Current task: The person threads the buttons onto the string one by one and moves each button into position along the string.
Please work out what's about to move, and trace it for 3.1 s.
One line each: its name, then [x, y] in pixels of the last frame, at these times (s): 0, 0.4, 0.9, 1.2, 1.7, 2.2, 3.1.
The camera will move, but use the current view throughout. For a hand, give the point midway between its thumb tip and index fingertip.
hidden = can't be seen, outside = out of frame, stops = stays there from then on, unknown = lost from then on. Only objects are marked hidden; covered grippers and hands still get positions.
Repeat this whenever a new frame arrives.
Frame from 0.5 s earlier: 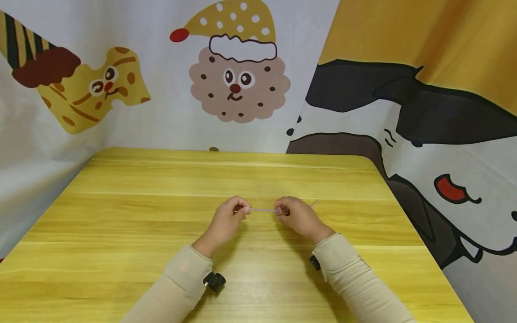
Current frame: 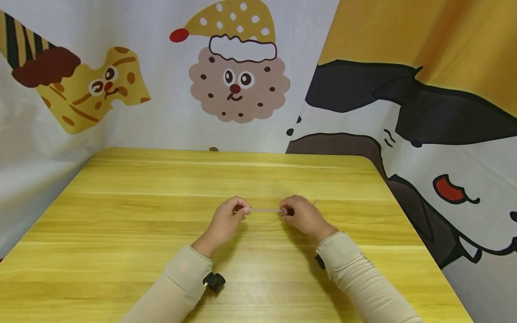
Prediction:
right hand: [283, 216] [285, 214] [287, 215] [288, 215] [289, 214] [304, 205] [313, 210]

